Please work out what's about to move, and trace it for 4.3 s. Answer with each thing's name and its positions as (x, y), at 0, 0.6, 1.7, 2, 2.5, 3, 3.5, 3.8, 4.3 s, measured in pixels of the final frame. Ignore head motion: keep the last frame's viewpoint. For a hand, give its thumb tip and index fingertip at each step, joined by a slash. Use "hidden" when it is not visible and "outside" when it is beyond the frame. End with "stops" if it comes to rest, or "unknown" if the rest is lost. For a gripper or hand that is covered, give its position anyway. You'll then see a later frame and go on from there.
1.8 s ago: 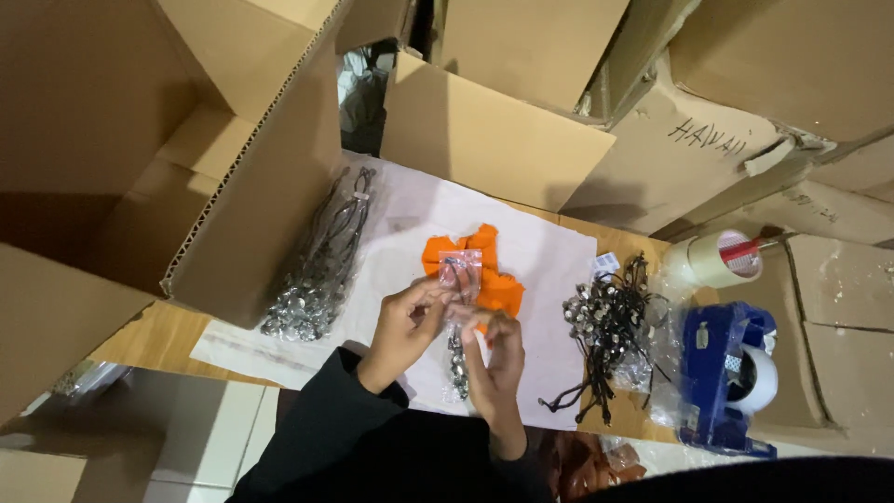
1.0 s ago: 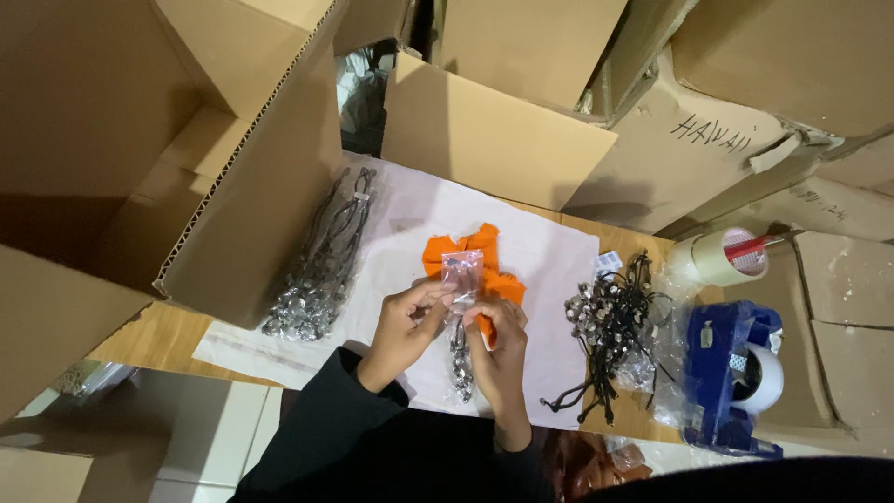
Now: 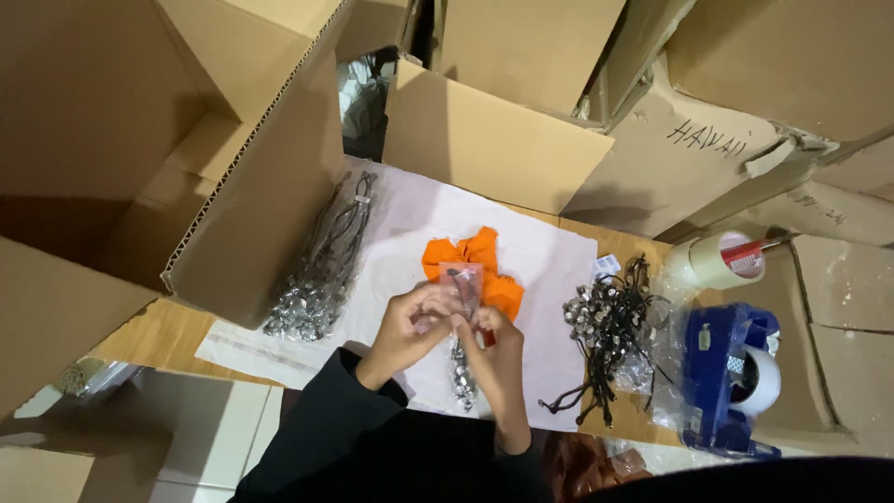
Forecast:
beaded necklace in clear plastic bag: (462, 330) (431, 306) (328, 250) (330, 240) (348, 249) (345, 259) stops
black cord necklace with silver beads: hidden hidden hidden hidden hidden hidden (637, 364) (653, 402) (486, 343)
empty clear plastic sleeve: hidden hidden hidden hidden hidden (688, 343) (686, 360) (690, 364) (649, 370)
left hand: (457, 319)/(461, 297) (425, 284)/(415, 267) (290, 279)/(301, 255) (321, 281)/(315, 256) (365, 272)/(345, 261) (476, 348)/(474, 335) (489, 356)/(486, 346) (508, 378)/(507, 355) (486, 337)/(485, 364)
right hand: (457, 320)/(465, 323) (437, 357)/(438, 336) (406, 359)/(414, 340) (415, 361)/(420, 344) (555, 382)/(564, 370) (600, 341)/(617, 316) (667, 343)/(666, 339) (643, 384)/(628, 378) (530, 360)/(540, 327)

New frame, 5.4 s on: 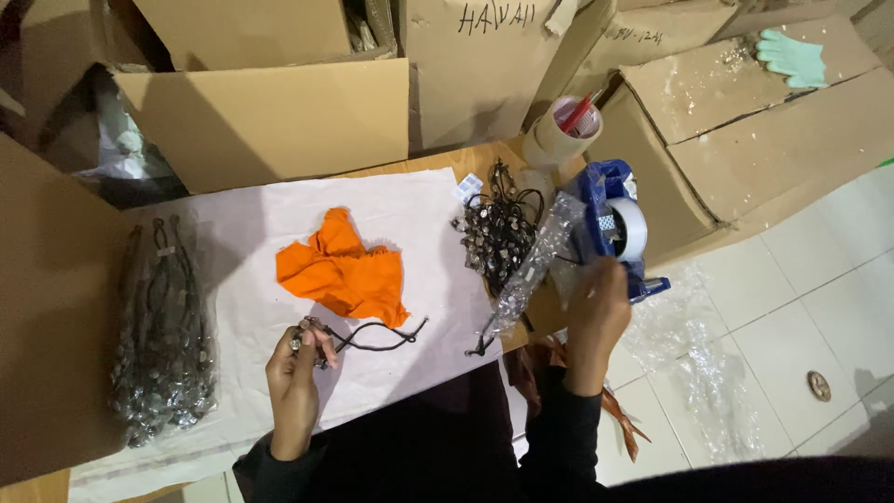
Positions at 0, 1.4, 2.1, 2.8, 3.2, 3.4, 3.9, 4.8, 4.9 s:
empty clear plastic sleeve: (532, 265) (507, 279) (507, 279) (540, 266) (553, 244) (553, 244) hidden hidden hidden
black cord necklace with silver beads: (492, 300) (492, 300) (492, 300) (492, 300) (501, 289) (498, 280) (536, 260) stops
left hand: (307, 330)/(330, 346) (306, 333)/(328, 345) (305, 333)/(328, 345) (308, 332)/(330, 345) (310, 331)/(330, 346) (310, 331)/(331, 347) (311, 331)/(330, 351) (290, 340)/(318, 333) (285, 340)/(316, 334)
right hand: (592, 276)/(595, 272) (590, 282)/(587, 273) (564, 293)/(576, 265) (538, 279)/(535, 280) (489, 279)/(502, 265) (490, 269)/(494, 266) (567, 223)/(561, 228) (371, 319)/(365, 272) (363, 318)/(348, 281)

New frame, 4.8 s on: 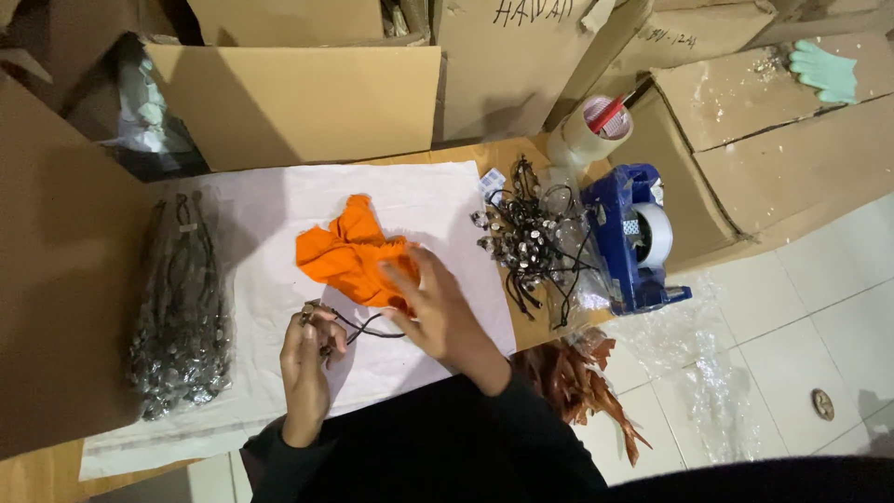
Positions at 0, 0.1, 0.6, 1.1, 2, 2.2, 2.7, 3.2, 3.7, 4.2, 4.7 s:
orange cloth: (355, 256) (354, 254) (437, 266) (357, 284) (408, 252) (408, 252) (408, 252) (408, 252) (408, 252) (408, 252) (406, 261)
black cord necklace with silver beads: (321, 317) (320, 317) (304, 317) (314, 329) (293, 321) (296, 316) (340, 335) (344, 348) (301, 315) stops
left hand: (308, 325)/(334, 320) (303, 325)/(332, 321) (292, 329)/(317, 326) (304, 342)/(333, 341) (270, 343)/(303, 335) (281, 323)/(299, 329) (336, 347)/(349, 353) (339, 354)/(350, 348) (324, 346)/(312, 321) (396, 364)/(396, 344) (375, 357)/(381, 352)
right hand: (388, 309)/(384, 261) (378, 307)/(366, 269) (439, 293)/(455, 285) (358, 330)/(351, 319) (387, 300)/(377, 295) (429, 282)/(432, 284) (428, 279)/(420, 278) (469, 271)/(468, 270) (413, 235)/(412, 236) (405, 224)/(401, 227) (406, 234)/(421, 227)

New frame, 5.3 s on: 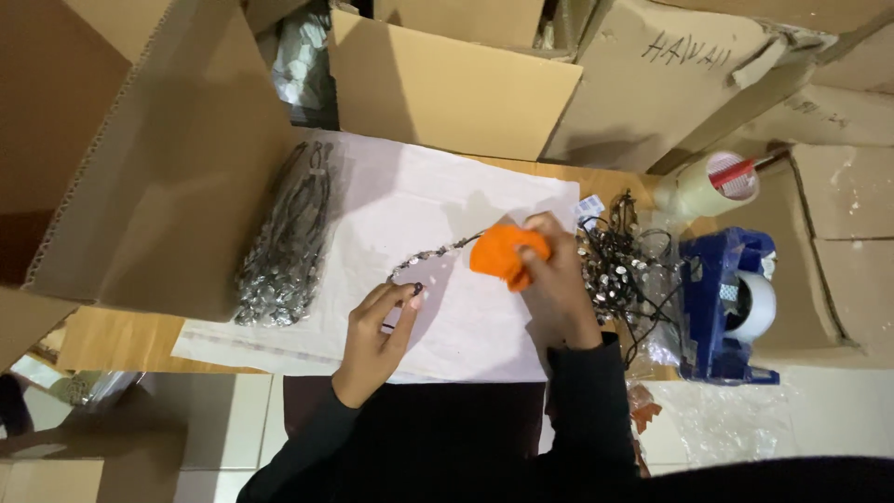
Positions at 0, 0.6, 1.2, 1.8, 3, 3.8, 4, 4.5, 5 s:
orange cloth: (506, 253) (598, 215) (560, 213) (539, 222) (498, 243) (522, 233) (540, 220) (493, 238) (485, 244)
black cord necklace with silver beads: (397, 271) (408, 273) (418, 263) (425, 257) (417, 247) (414, 248) (411, 249) (414, 250) (454, 265)
left hand: (414, 302)/(420, 291) (444, 363)/(453, 324) (509, 285)/(537, 276) (526, 287)/(526, 282) (501, 239)/(486, 248) (504, 240)/(505, 247) (497, 233)/(501, 231) (494, 222)/(493, 222) (485, 201)/(476, 205)
right hand: (515, 256)/(517, 244) (635, 222)/(636, 202) (603, 207)/(603, 203) (570, 209)/(566, 208) (505, 228)/(504, 220) (532, 224)/(532, 211) (573, 210)/(572, 206) (502, 231)/(507, 216) (496, 231)/(499, 218)

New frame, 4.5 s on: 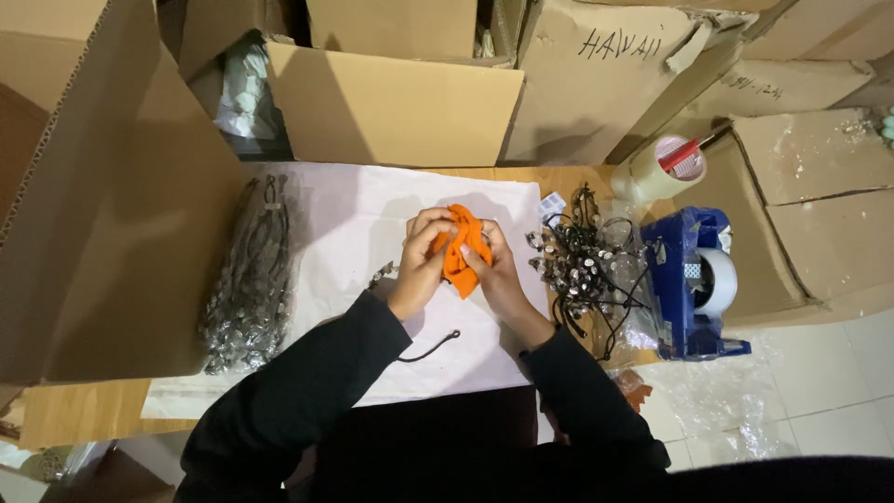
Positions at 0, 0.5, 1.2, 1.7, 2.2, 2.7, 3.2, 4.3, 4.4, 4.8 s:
orange cloth: (464, 249) (458, 255) (439, 268) (440, 269) (444, 268) (445, 268) (459, 251) (491, 226) (477, 225) (466, 252)
black cord necklace with silver beads: (384, 274) (426, 283) (444, 311) (449, 309) (457, 301) (445, 288) (463, 285) (471, 273) (472, 278) (462, 283)
left hand: (458, 237)/(457, 237) (447, 217)/(438, 222) (356, 172)/(358, 180) (346, 170)/(345, 178) (335, 168)/(331, 177) (363, 176)/(369, 171) (450, 231)/(441, 194) (444, 242)/(448, 212) (445, 242)/(450, 216) (458, 251)/(452, 218)
right hand: (469, 243)/(471, 228) (462, 244)/(464, 231) (437, 273)/(436, 241) (446, 267)/(447, 242) (451, 252)/(450, 236) (455, 257)/(454, 248) (463, 241)/(469, 227) (532, 217)/(513, 204) (512, 221)/(496, 208) (464, 238)/(466, 234)

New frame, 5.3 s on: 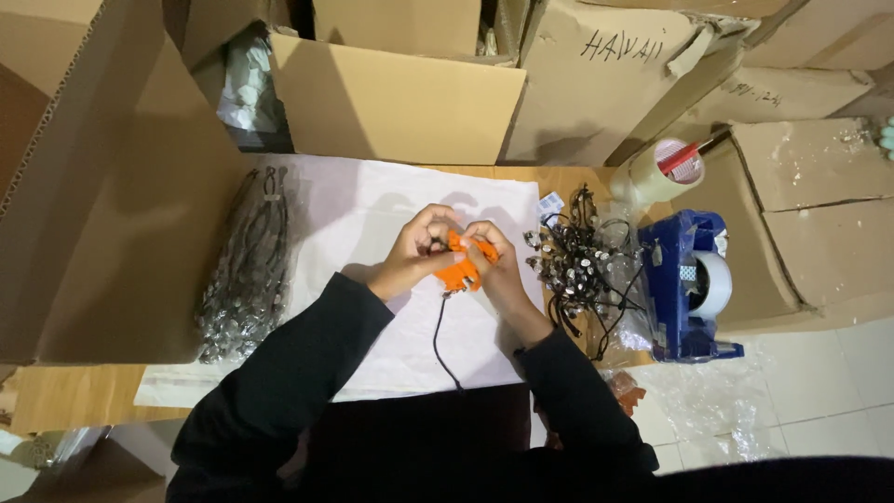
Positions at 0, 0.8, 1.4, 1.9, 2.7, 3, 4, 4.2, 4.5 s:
orange cloth: (465, 261) (451, 238) (491, 229) (468, 238) (479, 243) (466, 246) (442, 240) (430, 248) (440, 246)
black cord necklace with silver beads: (461, 282) (455, 285) (462, 272) (457, 282) (454, 278) (451, 282) (435, 288) (424, 290) (432, 255)
left hand: (464, 261)/(462, 221) (451, 250)/(451, 265) (461, 244)/(462, 268) (461, 251)/(461, 259) (462, 245)/(467, 245) (459, 245)/(457, 252) (438, 228)/(443, 225) (446, 236)/(449, 230) (441, 240)/(443, 238)
right hand: (467, 236)/(467, 231) (454, 249)/(454, 229) (505, 221)/(506, 209) (471, 229)/(467, 227) (501, 217)/(490, 223) (458, 238)/(460, 236) (451, 241)/(440, 221) (426, 250)/(419, 226) (443, 246)/(431, 223)

